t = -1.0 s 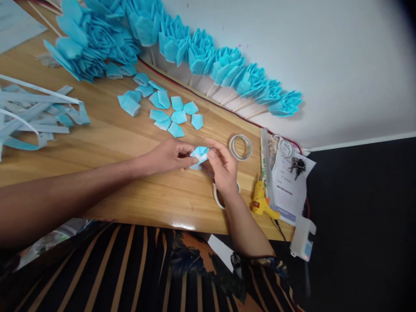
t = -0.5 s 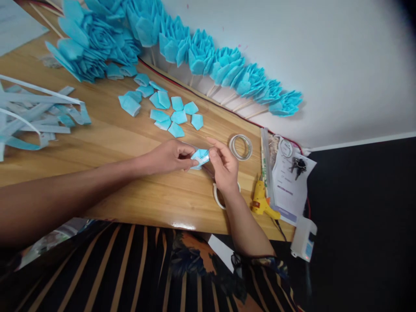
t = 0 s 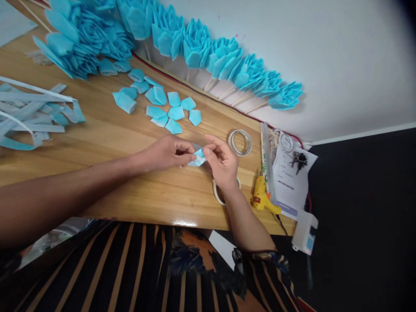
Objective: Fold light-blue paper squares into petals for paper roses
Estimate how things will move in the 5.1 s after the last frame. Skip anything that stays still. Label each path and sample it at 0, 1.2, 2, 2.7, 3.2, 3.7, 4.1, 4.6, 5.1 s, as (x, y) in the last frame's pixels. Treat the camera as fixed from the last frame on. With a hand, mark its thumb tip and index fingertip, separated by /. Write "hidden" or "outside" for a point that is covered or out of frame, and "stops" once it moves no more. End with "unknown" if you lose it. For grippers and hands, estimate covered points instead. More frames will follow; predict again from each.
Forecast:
folded light-blue paper petal: (199, 157) (199, 148) (198, 153) (200, 146) (202, 145) (202, 143) (199, 144) (199, 149) (200, 149)
left hand: (196, 159)/(186, 165) (197, 159)/(192, 160) (198, 156)/(187, 162) (198, 150)/(188, 157) (195, 150)/(191, 153) (196, 150)/(190, 153) (199, 154)/(191, 155) (197, 154)/(186, 162) (199, 157)/(194, 154)

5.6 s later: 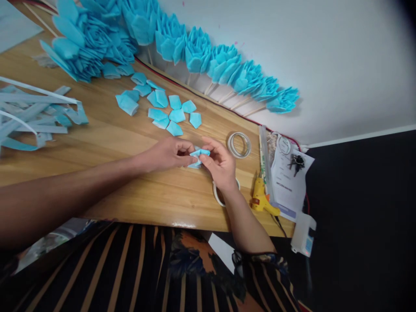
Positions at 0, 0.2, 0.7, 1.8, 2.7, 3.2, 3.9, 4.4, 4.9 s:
folded light-blue paper petal: (200, 153) (199, 156) (198, 160) (202, 153) (201, 144) (198, 147) (202, 148) (202, 144) (204, 144)
left hand: (199, 161)/(189, 163) (199, 162)/(187, 164) (197, 163)/(184, 164) (198, 153)/(192, 156) (199, 147)/(191, 148) (201, 151)/(190, 150) (200, 149)/(189, 157) (198, 148)/(188, 154) (198, 147)/(189, 153)
right hand: (200, 155)/(201, 139) (204, 151)/(203, 140) (199, 155)/(200, 140) (210, 149)/(206, 139) (202, 154)/(200, 142) (199, 155)/(196, 147) (200, 155)/(206, 163) (205, 151)/(205, 158) (204, 152)/(205, 159)

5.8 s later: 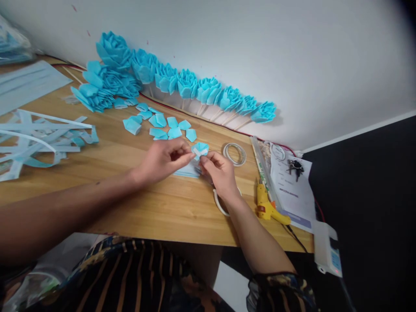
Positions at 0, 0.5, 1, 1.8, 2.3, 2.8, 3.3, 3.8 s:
folded light-blue paper petal: (201, 150) (200, 153) (199, 154) (199, 157) (200, 157) (201, 152) (220, 141) (220, 142)
small white tape backing strip: hidden hidden hidden hidden hidden (192, 149) (154, 95) (45, 106)
left hand: (194, 155)/(188, 158) (193, 161)/(191, 159) (190, 161)/(190, 159) (188, 161)/(191, 161) (191, 160)/(191, 163) (186, 147)/(185, 151) (148, 98)/(149, 101) (37, 116)/(48, 129)
right hand: (201, 157)/(202, 166) (198, 162)/(200, 169) (198, 162)/(199, 170) (197, 162)/(200, 172) (198, 163)/(200, 171) (201, 159)/(203, 167) (219, 147)/(219, 154) (219, 147)/(220, 153)

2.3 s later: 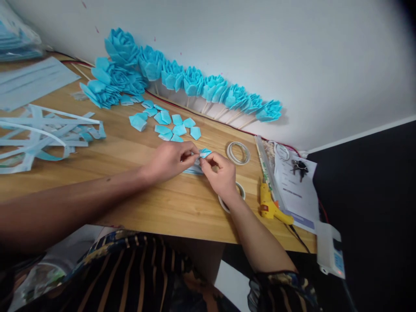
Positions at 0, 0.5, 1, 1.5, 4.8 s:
folded light-blue paper petal: (204, 154) (206, 149) (224, 139) (225, 139) (220, 142)
small white tape backing strip: hidden (197, 146) (160, 92) (56, 101) hidden
left hand: (196, 157)/(195, 160) (191, 144)/(190, 148) (155, 95)/(155, 98) (48, 111)/(58, 123) unknown
right hand: (202, 160)/(204, 168) (205, 157)/(207, 164) (224, 145)/(223, 152) (224, 145)/(224, 151) (221, 146)/(219, 156)

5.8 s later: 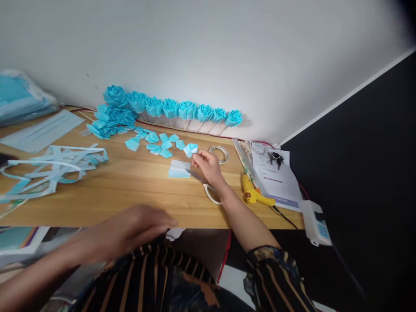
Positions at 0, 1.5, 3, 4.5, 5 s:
folded light-blue paper petal: (190, 150) (185, 155) (189, 151) (186, 159) (184, 154)
left hand: (170, 219)/(179, 220) (182, 151)/(178, 159) (179, 145)/(178, 153) (183, 158)/(182, 161) (180, 153)/(177, 156)

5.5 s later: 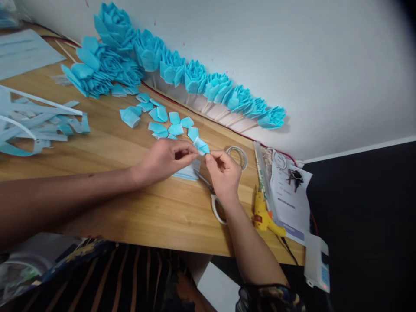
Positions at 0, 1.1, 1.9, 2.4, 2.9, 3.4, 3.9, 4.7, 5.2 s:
folded light-blue paper petal: (202, 147) (202, 152) (204, 147) (207, 141) (205, 141) (214, 138) (224, 137) (231, 133) (236, 133)
small white tape backing strip: hidden hidden (196, 149) (110, 92) hidden hidden hidden hidden hidden
left hand: (195, 156)/(195, 161) (194, 158)/(193, 161) (193, 149)/(192, 153) (102, 86)/(105, 92) unknown
right hand: (207, 155)/(205, 159) (201, 159)/(197, 163) (208, 154)/(205, 159) (212, 150)/(211, 154) (209, 149)/(210, 154) (218, 147)/(218, 152) (228, 144)/(226, 150) (236, 143)/(233, 149) (240, 143)/(237, 147)

